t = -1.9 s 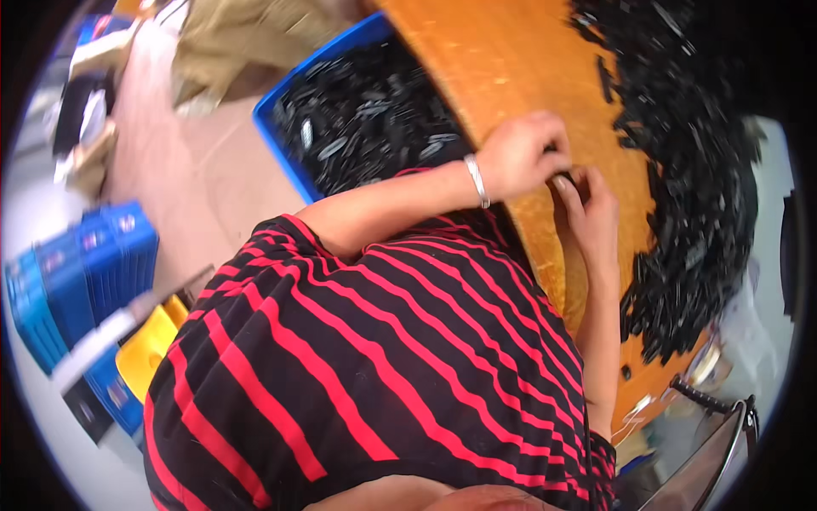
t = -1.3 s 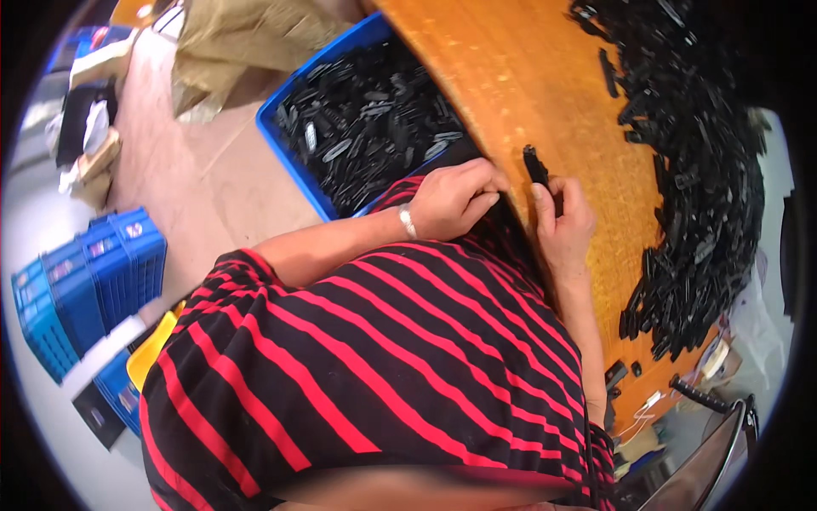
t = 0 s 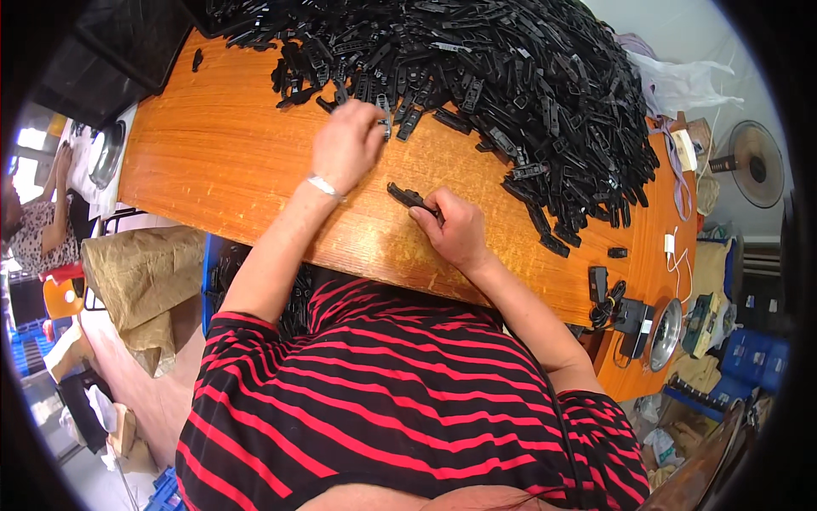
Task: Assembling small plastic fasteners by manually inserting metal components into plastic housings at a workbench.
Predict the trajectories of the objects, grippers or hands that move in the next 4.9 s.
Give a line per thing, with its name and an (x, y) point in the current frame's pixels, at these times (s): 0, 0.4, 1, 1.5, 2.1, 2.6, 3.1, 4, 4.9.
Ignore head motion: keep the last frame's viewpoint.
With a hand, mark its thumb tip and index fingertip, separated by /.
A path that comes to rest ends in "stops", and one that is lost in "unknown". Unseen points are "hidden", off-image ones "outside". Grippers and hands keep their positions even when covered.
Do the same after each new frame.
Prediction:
black plastic clip base: (408, 198) (408, 199) (381, 176) (382, 180) (376, 176) hidden hidden hidden hidden
black plastic clip lever: (384, 118) (400, 148) (378, 165) (380, 170) (374, 169) hidden hidden hidden hidden
black plastic clip base: hidden hidden (453, 120) (453, 120) (453, 120) (453, 116) (376, 181) (381, 186) (328, 217)
black plastic clip lever: hidden (345, 133) (345, 133) (345, 133) (345, 133) (345, 133) (353, 138) (380, 179) (330, 215)
left hand: (382, 127)/(379, 119) (389, 154)/(391, 144) (366, 156)/(363, 150) (369, 162)/(362, 161) (367, 163)/(356, 163) (258, 192)/(256, 191) (346, 138)/(345, 126) (374, 161)/(365, 162) (310, 204)/(298, 207)
right hand: (413, 209)/(431, 209) (412, 209)/(429, 210) (390, 162)/(398, 172) (387, 170)/(401, 176) (385, 175)/(408, 175) (453, 126)/(455, 113) (385, 186)/(387, 176) (393, 174)/(404, 180) (404, 192)/(422, 193)

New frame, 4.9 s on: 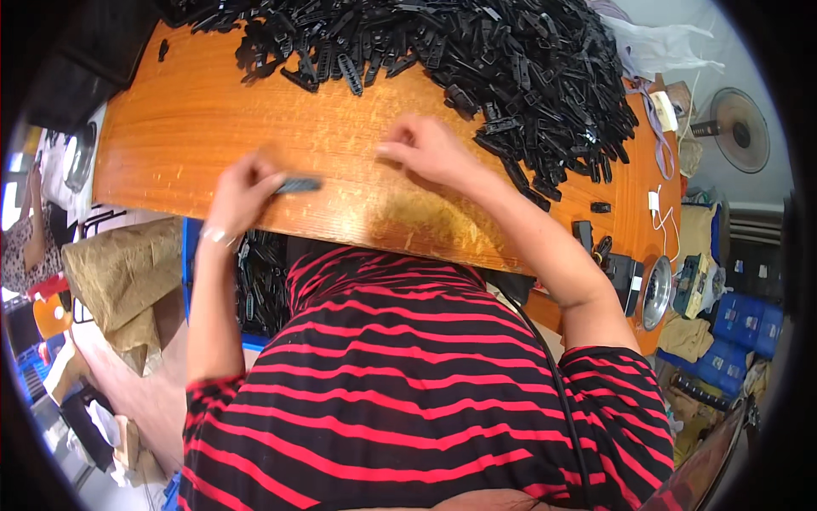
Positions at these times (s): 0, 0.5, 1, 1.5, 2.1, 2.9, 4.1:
black plastic clip base: hidden (421, 89) (376, 117) (346, 149) (345, 148) (344, 151) hidden
black plastic clip lever: (300, 79) (300, 79) (306, 87) (325, 109) (345, 138) (343, 144) hidden
black plastic clip lever: hidden hidden (305, 79) (305, 79) (305, 79) (305, 79) (322, 116)
left hand: (280, 177)/(268, 182) (256, 145)/(247, 140) (303, 93)/(301, 75) (306, 113)/(299, 108) (336, 126)/(327, 131) (333, 142)/(319, 144) (331, 96)/(315, 99)
right hand: (374, 155)/(393, 155) (428, 101)/(431, 79) (387, 126)/(392, 110) (365, 126)/(367, 108) (359, 130)/(366, 134) (355, 145)/(373, 140) (334, 134)/(348, 109)

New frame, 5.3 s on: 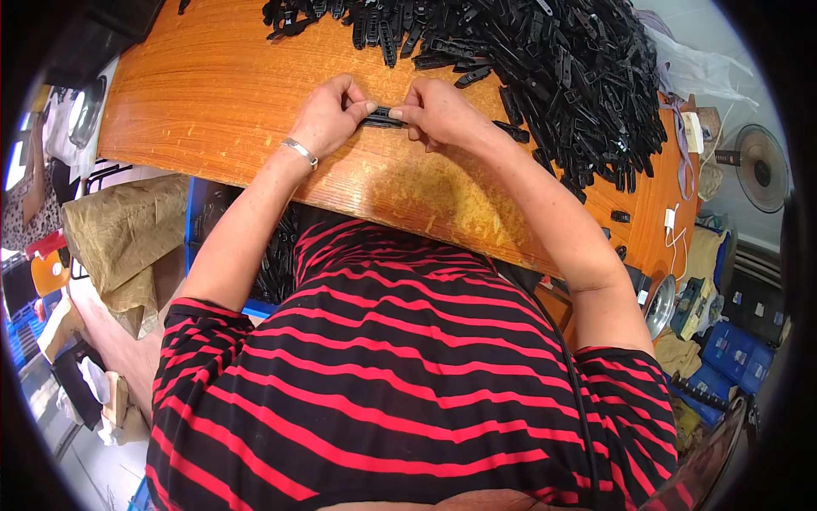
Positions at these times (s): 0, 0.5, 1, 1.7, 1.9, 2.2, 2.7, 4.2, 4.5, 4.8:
black plastic clip base: (382, 123) (383, 120) (383, 134) (389, 145) (356, 164) hidden hidden hidden hidden hidden
black plastic clip lever: (380, 114) (384, 115) (382, 127) (389, 137) (357, 156) hidden hidden hidden hidden hidden
black plastic clip base: (471, 78) (471, 78) (471, 78) (471, 78) (471, 78) (473, 78) (451, 93) (365, 130) stops
black plastic clip lever: hidden hidden hidden hidden hidden hidden (359, 33) (362, 118) (366, 122) (365, 125)
left hand: (370, 106)/(356, 107) (371, 108)/(360, 97) (373, 143)/(364, 129) (386, 151)/(381, 132) (338, 171)/(336, 152) (209, 211)/(207, 183) (355, 44)/(364, 16) (352, 112)/(346, 109) (353, 115)/(345, 117) (353, 117)/(344, 120)
right hand: (390, 110)/(413, 115) (392, 115)/(411, 116) (402, 136)/(412, 116) (394, 153)/(403, 135) (377, 185)/(377, 153) (468, 86)/(470, 70) (451, 103)/(461, 92) (375, 115)/(386, 119) stops

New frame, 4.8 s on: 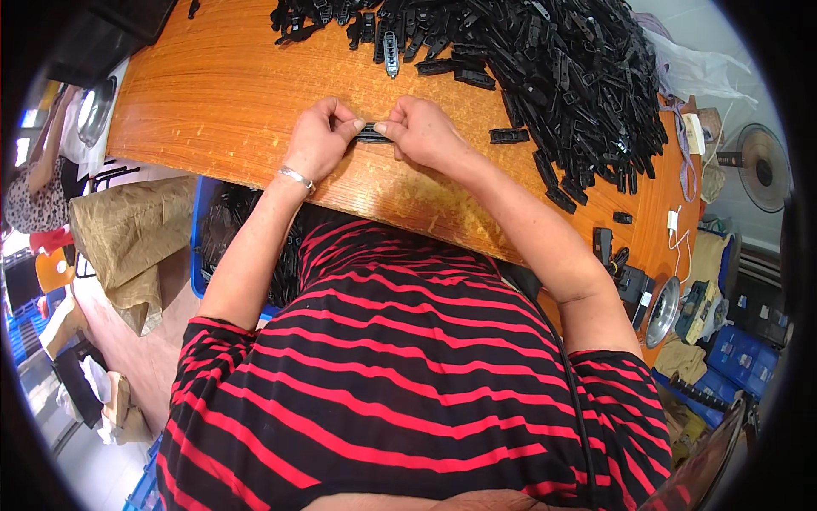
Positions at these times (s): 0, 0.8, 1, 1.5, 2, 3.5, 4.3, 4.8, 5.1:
black plastic clip base: (508, 135) (508, 136) (493, 133) (388, 134) (395, 134) (375, 158) hidden hidden hidden
black plastic clip lever: (391, 54) (391, 54) (391, 54) (384, 71) (389, 89) (374, 150) hidden hidden hidden
black plastic clip base: (474, 78) (474, 78) (474, 78) (474, 78) (474, 78) (474, 78) (439, 106) (399, 128) (377, 136)
black plastic clip lever: hidden hidden hidden hidden (349, 61) (349, 61) (357, 60) (373, 103) (404, 113)
left hand: (359, 121)/(350, 123) (242, 176)/(238, 173) (306, 107)/(304, 93) (368, 70)/(384, 53) (398, 89)/(388, 90) (350, 149)/(340, 149) (352, 68)/(345, 54) (362, 113)/(361, 102) (390, 116)/(389, 105)
right hand: (378, 124)/(395, 127) (497, 138)/(503, 126) (493, 140)/(498, 128) (389, 143)/(395, 125) (407, 104)/(413, 89) (406, 139)/(427, 139) (438, 111)/(452, 102) (404, 105)/(424, 101) (413, 101)/(414, 102)

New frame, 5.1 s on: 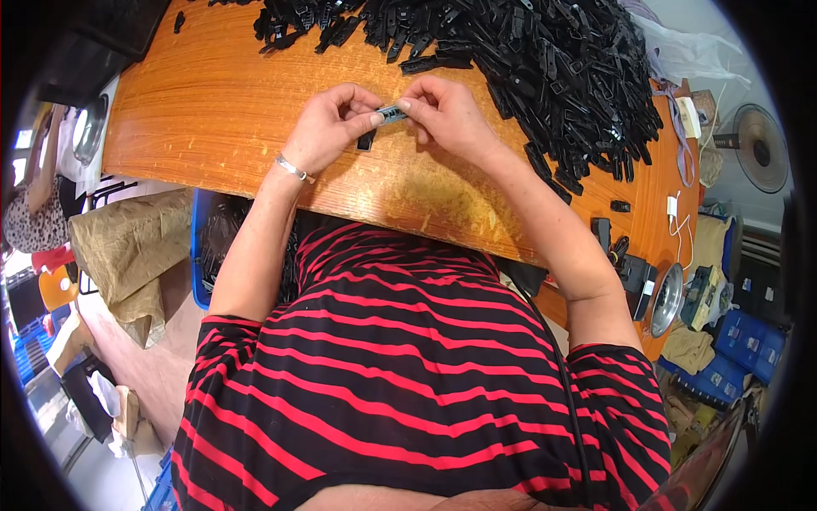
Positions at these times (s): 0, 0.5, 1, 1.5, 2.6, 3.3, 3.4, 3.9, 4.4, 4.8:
black plastic clip base: (366, 138) (380, 123) (383, 124) (387, 125) hidden hidden hidden hidden hidden hidden
black plastic clip base: (419, 64) (419, 64) (419, 64) (419, 64) (421, 73) (395, 108) (384, 112) (368, 129) (373, 129) (377, 132)
black plastic clip lever: hidden hidden hidden hidden hidden (363, 67) (359, 76) (357, 88) (374, 114) (378, 124)
left hand: (378, 118)/(376, 107) (376, 134)/(370, 103) (364, 106)/(361, 101) (371, 106)/(364, 107) (324, 94)/(315, 83) (363, 78)/(373, 44) (352, 85)/(357, 46) (342, 92)/(339, 83) (362, 106)/(356, 105) (365, 117)/(355, 118)
right hand: (400, 101)/(401, 102) (427, 95)/(427, 104) (398, 109)/(400, 115) (395, 117)/(406, 121) (428, 82)/(428, 67) (404, 111)/(402, 101) (394, 119)/(393, 107) (374, 126)/(386, 109) (387, 112)/(392, 114) (390, 122)/(397, 125)

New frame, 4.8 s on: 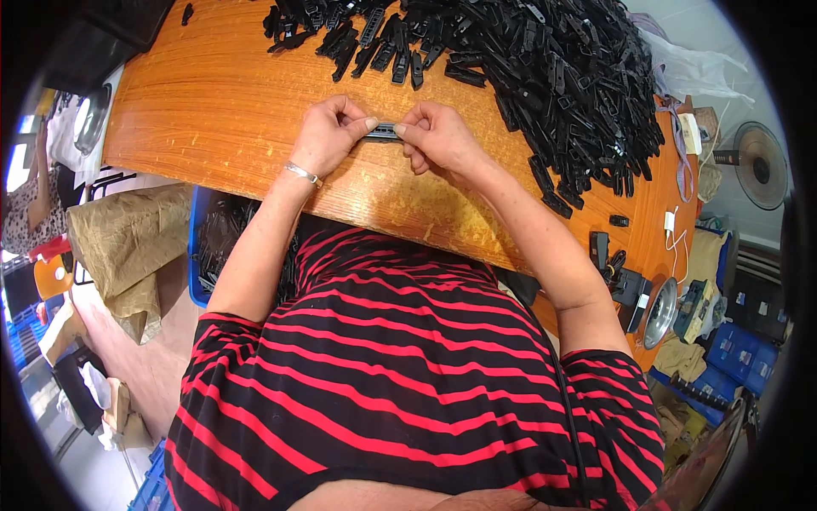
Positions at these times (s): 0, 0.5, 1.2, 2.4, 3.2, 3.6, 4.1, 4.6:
black plastic clip base: (416, 70) (416, 70) (420, 68) (375, 124) (373, 130) (374, 128) (253, 218) hidden
black plastic clip lever: hidden hidden hidden (377, 101) (375, 121) (375, 123) (254, 215) hidden
left hand: (370, 120)/(360, 121) (373, 123)/(356, 122) (270, 131)/(260, 129) (368, 87)/(364, 88) (367, 109)/(353, 113) (367, 113)/(348, 114) (238, 182)/(232, 187) (328, 87)/(314, 83)
right hand: (396, 127)/(402, 131) (395, 132)/(411, 133) (415, 79)/(429, 61) (398, 96)/(388, 91) (386, 121)/(399, 127) (385, 127)/(403, 127) (403, 105)/(413, 97) (387, 116)/(385, 110)

